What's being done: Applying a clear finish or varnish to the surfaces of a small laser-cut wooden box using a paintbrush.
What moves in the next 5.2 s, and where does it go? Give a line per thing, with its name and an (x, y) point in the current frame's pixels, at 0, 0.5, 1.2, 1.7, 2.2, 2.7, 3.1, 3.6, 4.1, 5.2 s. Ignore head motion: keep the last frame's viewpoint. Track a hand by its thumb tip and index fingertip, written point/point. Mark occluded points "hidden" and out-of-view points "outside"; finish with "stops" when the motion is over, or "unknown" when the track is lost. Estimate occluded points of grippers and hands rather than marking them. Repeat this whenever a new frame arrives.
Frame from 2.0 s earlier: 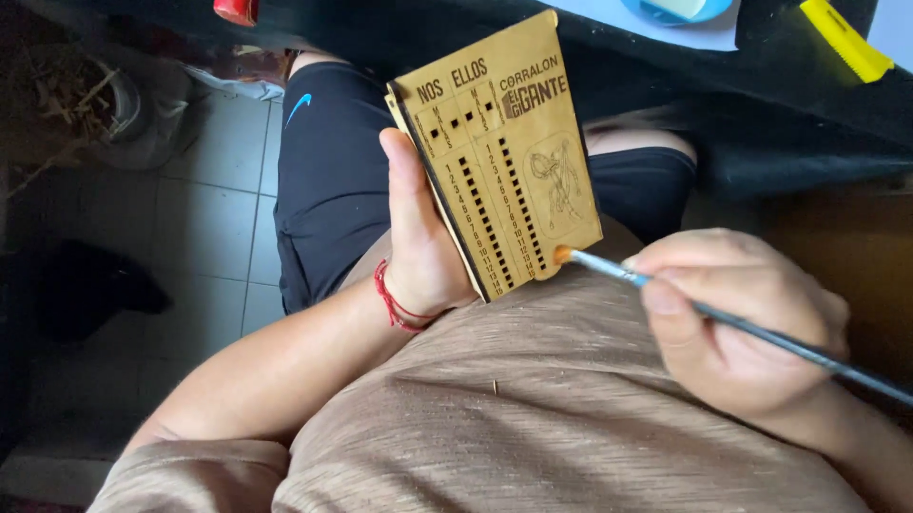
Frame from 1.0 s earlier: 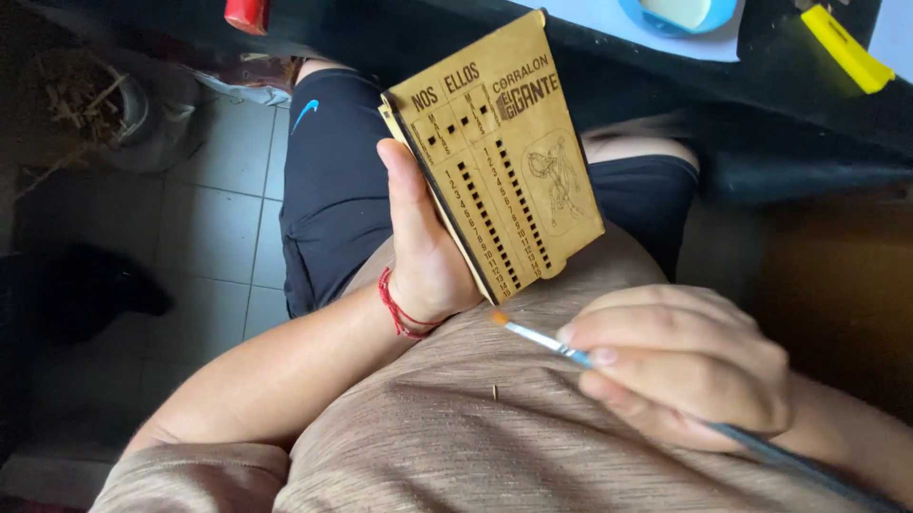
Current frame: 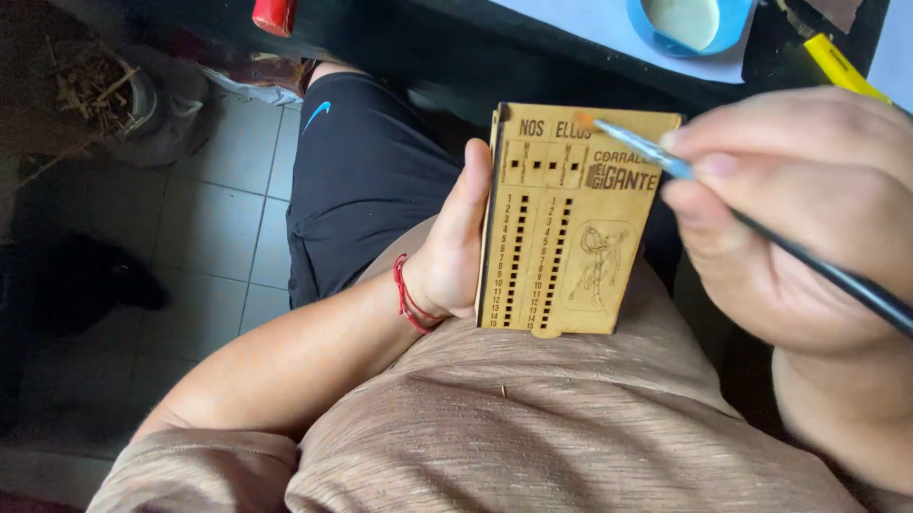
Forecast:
black-handled paintbrush: (756, 225) (792, 211) (825, 332) (801, 329) (754, 439) (755, 393) (767, 408) (699, 425) (721, 417) (793, 313)
left hand: (473, 152)/(611, 173) (474, 148)/(615, 178) (479, 148)/(620, 194) (471, 143)/(613, 184) (469, 142)/(614, 183) (469, 140)/(608, 182) (475, 150)/(613, 202) (479, 145)/(618, 200) (480, 147)/(617, 197) (490, 150)/(627, 191)
right hand: (682, 206)/(711, 178) (680, 190)/(716, 167) (681, 285)/(720, 282) (681, 310)/(684, 311) (657, 393)/(677, 371) (646, 354)/(660, 339) (623, 366)/(639, 351) (646, 372)/(640, 338) (640, 357)/(635, 328) (666, 294)/(686, 285)

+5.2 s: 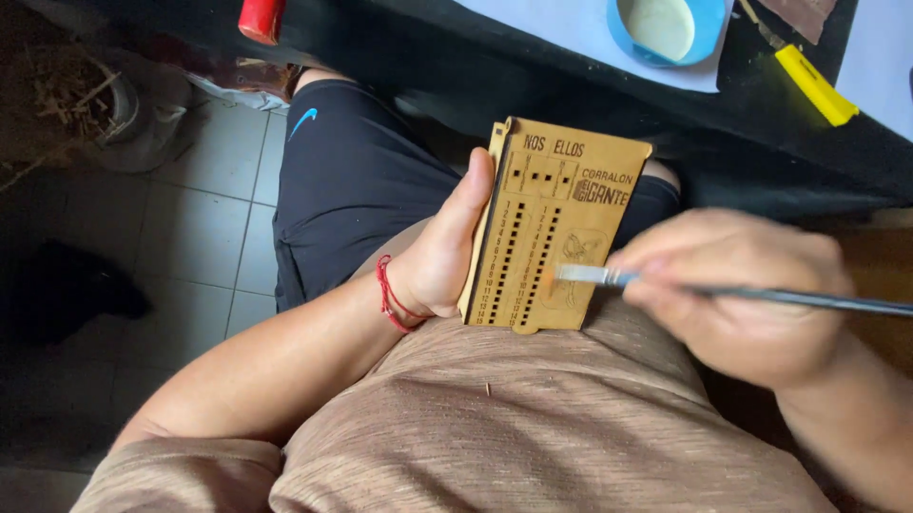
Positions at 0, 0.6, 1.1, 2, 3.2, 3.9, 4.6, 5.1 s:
laser-cut wooden box: (551, 227) (547, 219) (539, 232) (546, 229) (546, 233) (542, 248) stops
black-handled paintbrush: (742, 292) (754, 420) (678, 460) (766, 294) (833, 256) outside outside (901, 338)
left hand: (474, 154)/(600, 190) (463, 141)/(603, 198) (467, 142)/(607, 204) (473, 153)/(590, 205) (474, 147)/(605, 207) (461, 161)/(611, 198) (456, 176)/(567, 124) (471, 173)/(580, 126)
right hand: (635, 281)/(652, 271) (650, 362)/(665, 355) (625, 434)/(631, 410) (613, 251)/(650, 260) (614, 199)/(634, 182) (883, 175)/(904, 176) (774, 275)/(774, 245) (745, 251)/(755, 221)

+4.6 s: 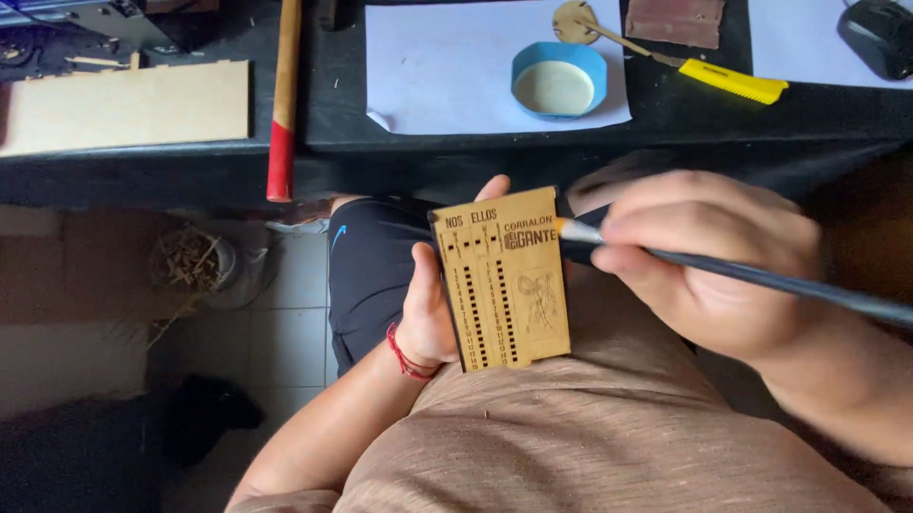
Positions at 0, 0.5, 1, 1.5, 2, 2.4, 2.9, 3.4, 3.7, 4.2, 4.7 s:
laser-cut wooden box: (502, 281) (502, 278) (506, 281) (509, 283) (496, 200) (497, 150) (479, 156) (474, 179) (466, 174) (445, 190) (450, 190)
black-handled paintbrush: (742, 272) (715, 270) (705, 305) (724, 283) (602, 216) (581, 151) (548, 150) (724, 133) (747, 41) (695, 39) (691, 41)
left hand: (419, 247)/(505, 188) (424, 243)/(514, 186) (428, 241)/(525, 190) (431, 241)/(528, 193) (405, 180)/(511, 163) (393, 147)/(434, 111) (507, 257)/(438, 130) (446, 277)/(479, 167) (444, 260)/(460, 154) (433, 252)/(445, 172) (439, 254)/(447, 169)
right hand: (609, 252)/(618, 232) (592, 242)/(600, 219) (580, 303)/(582, 275) (617, 263)/(612, 265) (602, 199)/(576, 201) (576, 191)/(543, 173) (527, 210)/(526, 184) (712, 112)/(657, 117) (688, 45)/(681, 45) (602, 74)/(608, 72) (614, 71)/(622, 68)

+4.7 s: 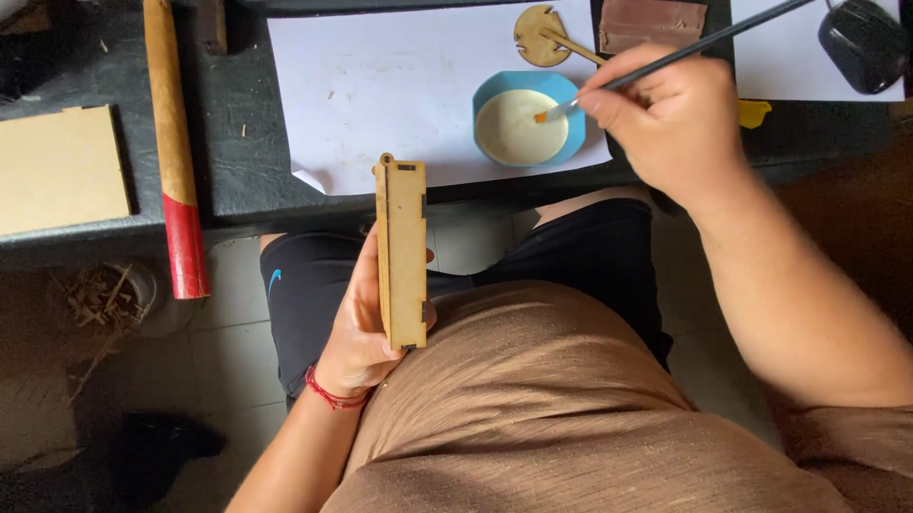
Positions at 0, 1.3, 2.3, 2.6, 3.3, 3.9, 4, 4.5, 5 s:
laser-cut wooden box: (402, 254) (457, 251) (456, 243) (458, 240) (463, 246) (476, 270) (480, 277) (480, 282) (487, 292)
black-handled paintbrush: (671, 58) (669, 440) (638, 347) (640, 360) (653, 437) (679, 359) (683, 368) (687, 298) (679, 228)
left hand: (399, 351)/(394, 216) (440, 373)/(435, 218) (445, 368)/(430, 213) (443, 370)/(431, 212) (447, 377)/(433, 219) (439, 408)/(453, 231) (443, 415)/(457, 231) (449, 411)/(458, 239) (450, 427)/(465, 240)
right hand: (581, 89)/(590, 87) (534, 373)/(554, 370) (528, 333)/(544, 327) (553, 358)/(571, 338) (542, 414)/(552, 400) (589, 345)/(611, 328) (563, 330)/(580, 329) (569, 272)/(594, 273) (554, 253)/(579, 251)

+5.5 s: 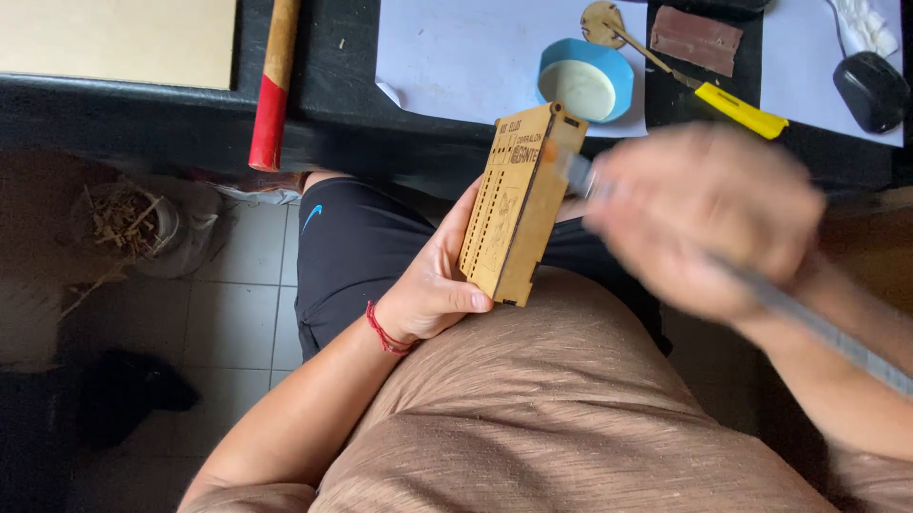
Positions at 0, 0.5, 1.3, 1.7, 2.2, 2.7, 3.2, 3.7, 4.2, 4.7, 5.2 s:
laser-cut wooden box: (522, 204) (521, 218) (527, 235) (526, 236) (524, 242) (525, 240) (529, 244) (536, 251) (537, 253) (539, 256) (530, 229)
black-handled paintbrush: (735, 274) (782, 209) (793, 150) (800, 256) (797, 262) (807, 204) (773, 360) (843, 201) (761, 396) (855, 190) (713, 342)
left hand: (486, 304)/(498, 173) (476, 315)/(502, 177) (475, 328)/(506, 188) (467, 329)/(511, 190) (458, 327)/(512, 202) (465, 328)/(513, 194) (471, 332)/(511, 198) (473, 334)/(524, 201) (476, 337)/(523, 199) (467, 341)/(532, 207) (454, 318)/(514, 199)
right hand: (586, 215)/(620, 220) (657, 177)/(685, 158) (668, 149)/(693, 143) (671, 211)/(701, 194) (664, 234)/(689, 222) (692, 161)/(721, 174) (618, 295)/(644, 285) (741, 176)/(763, 189) (625, 312)/(646, 307) (758, 171)/(762, 168) (604, 282)/(610, 292)

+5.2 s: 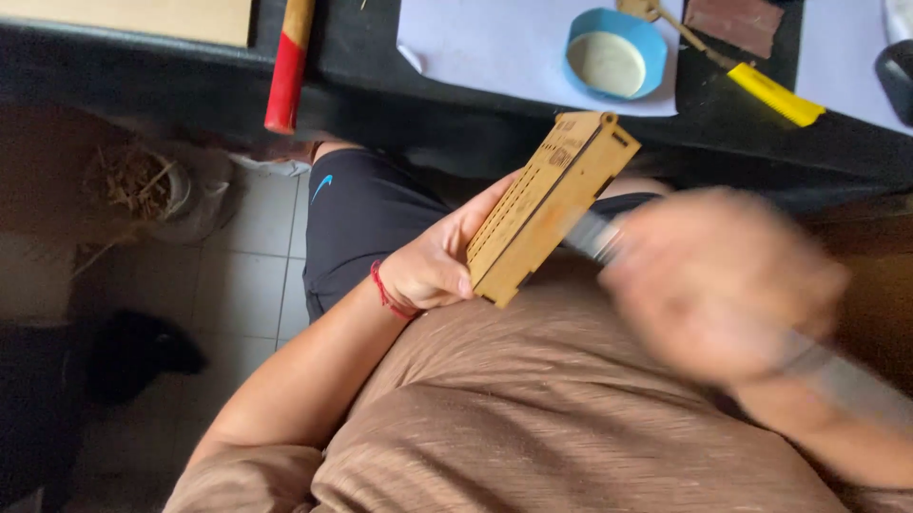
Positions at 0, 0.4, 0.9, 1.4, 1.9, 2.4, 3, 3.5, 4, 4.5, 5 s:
laser-cut wooden box: (551, 208) (554, 189) (546, 198) (555, 188) (560, 198) (556, 190) (554, 195) (533, 184) (514, 247) (523, 290) (613, 211)
black-handled paintbrush: (742, 331) (679, 394) (694, 350) (617, 406) (696, 299) (683, 347) (766, 190) (765, 214) (801, 192) (653, 237) (698, 203)
left hand: (468, 293)/(534, 177) (466, 283)/(533, 169) (452, 280)/(541, 184) (474, 284)/(535, 163) (485, 292)/(540, 161) (490, 289)/(532, 154) (480, 292)/(529, 161) (461, 281)/(516, 154) (414, 297)/(541, 204) (414, 315)/(553, 253) (507, 259)/(496, 143)
right hand: (629, 263)/(634, 274) (581, 336)/(597, 321) (599, 298)/(624, 291) (534, 350)/(553, 338) (575, 272)/(602, 271) (589, 267)/(614, 278) (683, 167)/(707, 174) (669, 183)/(681, 180) (772, 182)/(761, 153) (592, 292)/(596, 202) (599, 224)/(648, 181)

